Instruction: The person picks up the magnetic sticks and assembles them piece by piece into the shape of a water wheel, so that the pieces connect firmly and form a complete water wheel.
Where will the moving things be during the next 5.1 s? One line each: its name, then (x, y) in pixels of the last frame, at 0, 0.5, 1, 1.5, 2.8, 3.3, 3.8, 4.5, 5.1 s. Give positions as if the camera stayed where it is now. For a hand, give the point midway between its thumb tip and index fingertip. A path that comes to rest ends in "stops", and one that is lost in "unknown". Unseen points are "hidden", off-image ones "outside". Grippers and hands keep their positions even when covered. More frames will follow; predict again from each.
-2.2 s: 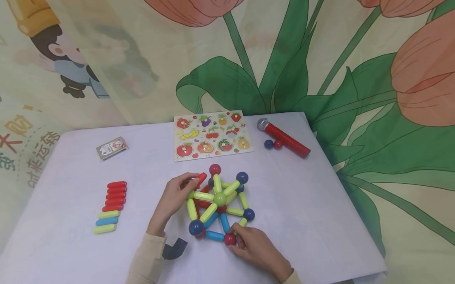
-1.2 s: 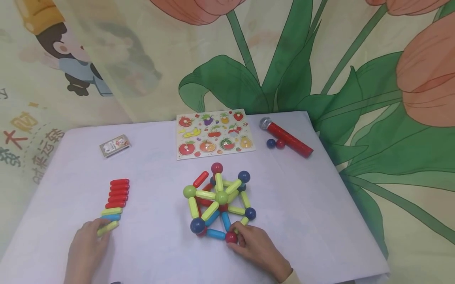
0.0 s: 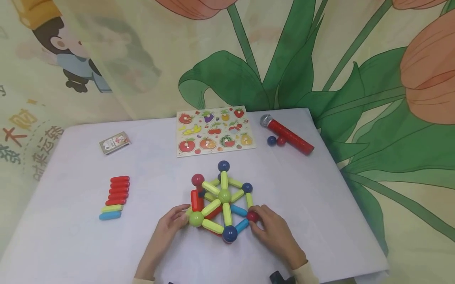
magnetic stick water wheel structure: (223, 204) (222, 205) (222, 205) (222, 205) (222, 206) (222, 206) (222, 207) (220, 201) (219, 191)
red magnetic stick: (196, 200) (194, 201) (195, 201) (195, 202) (195, 205) (195, 205) (214, 229) (218, 223) (224, 209)
lime green magnetic stick: (188, 211) (203, 164) (209, 170) (212, 173) (206, 177) (206, 177) (193, 205) (193, 202) (196, 196)
left hand: (185, 207) (199, 163) (207, 169) (210, 172) (190, 184) (190, 188) (185, 210) (202, 224) (211, 215)
right hand: (248, 219) (248, 220) (247, 220) (247, 220) (247, 218) (247, 216) (261, 197) (233, 229) (231, 211)

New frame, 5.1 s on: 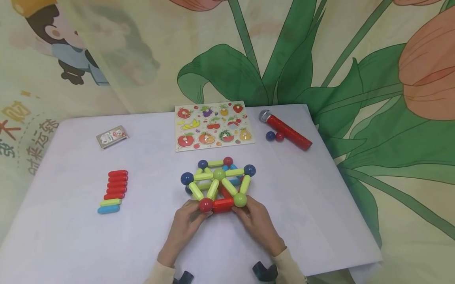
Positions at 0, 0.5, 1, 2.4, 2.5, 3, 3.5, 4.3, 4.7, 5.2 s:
magnetic stick water wheel structure: (218, 186) (217, 187) (217, 188) (218, 187) (218, 187) (218, 187) (218, 186) (218, 186) (214, 176) (211, 178)
red magnetic stick: (223, 204) (219, 206) (219, 206) (222, 204) (222, 204) (221, 204) (221, 203) (221, 204) (218, 203) (213, 208)
lime green magnetic stick: (196, 191) (192, 190) (193, 190) (195, 191) (195, 190) (194, 191) (194, 191) (194, 191) (190, 191) (188, 202)
left hand: (210, 210) (206, 210) (201, 206) (186, 189) (189, 189) (189, 187) (189, 187) (191, 184) (188, 166) (186, 164)
right hand: (231, 205) (230, 210) (230, 209) (250, 182) (245, 180) (242, 179) (242, 179) (238, 175) (234, 159) (231, 159)

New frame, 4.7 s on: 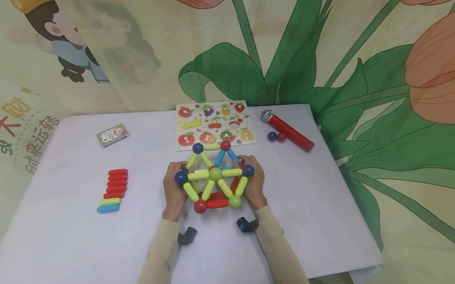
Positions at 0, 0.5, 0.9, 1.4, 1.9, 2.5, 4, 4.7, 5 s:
magnetic stick water wheel structure: (215, 177) (212, 178) (213, 188) (213, 193) stops
lime green magnetic stick: (191, 192) (188, 203) hidden hidden hidden hidden hidden hidden hidden
light blue magnetic stick: (108, 208) (108, 208) (108, 208) (108, 208) (110, 211) (178, 202) (204, 209) stops
lime green magnetic stick: (109, 201) (109, 201) (109, 201) (109, 201) (109, 201) (109, 201) (113, 203) (181, 191) (191, 190)
left hand: (189, 166) (187, 164) (190, 177) (156, 193) (108, 215) (176, 201) (113, 207) (177, 179) (185, 176)
right hand: (235, 160) (232, 159) (232, 171) (244, 179) (253, 182) stops

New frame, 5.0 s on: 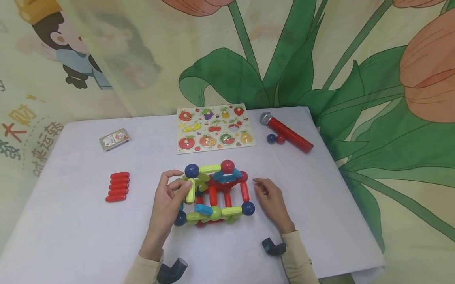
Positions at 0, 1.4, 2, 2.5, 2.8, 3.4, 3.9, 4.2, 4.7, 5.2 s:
red magnetic stick: (116, 198) (116, 198) (120, 200) (151, 189) (203, 205) (224, 204) (231, 203) (229, 205) (229, 205) (226, 207)
red magnetic stick: (118, 192) (118, 192) (118, 192) (118, 192) (118, 192) (118, 192) (118, 192) (119, 193) (131, 194) (143, 193)
left hand: (185, 178) (184, 207) (117, 202) (147, 191) (201, 205) (201, 207) (125, 194) (118, 197) (129, 195) (143, 195)
right hand: (253, 185) (252, 185) (252, 185) (259, 181) (241, 193) (230, 203) (234, 203) (233, 204) (232, 204) (234, 201)

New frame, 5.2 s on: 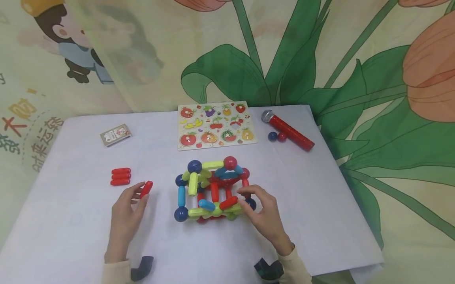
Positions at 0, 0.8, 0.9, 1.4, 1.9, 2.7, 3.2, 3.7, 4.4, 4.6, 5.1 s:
red magnetic stick: (146, 189) (230, 187) (235, 182) stops
dark blue magnetic ball: (272, 136) (272, 136) (272, 136) (272, 136) (272, 136) hidden hidden (271, 146) (249, 199) (244, 196) (242, 195)
left hand: (145, 191) (210, 196) (197, 191) (167, 188) (193, 191) (164, 191) (168, 192) (169, 193) stops
right hand: (236, 197) (232, 182) (237, 176) (239, 171) (243, 171) (261, 135) (264, 137) (269, 145) (253, 194) (247, 193) (243, 189)

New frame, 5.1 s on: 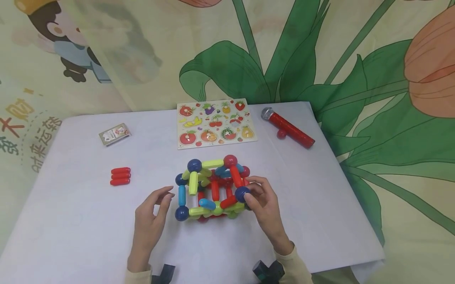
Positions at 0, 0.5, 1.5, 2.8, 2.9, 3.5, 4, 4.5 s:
red magnetic ball: (282, 134) (282, 134) (272, 134) (194, 203) stops
left hand: (170, 194) (172, 194) (180, 196) (200, 205) (199, 206) (204, 205) stops
right hand: (244, 188) (242, 189) (269, 136) (192, 206) (195, 207) (243, 189) (233, 194) (233, 194)

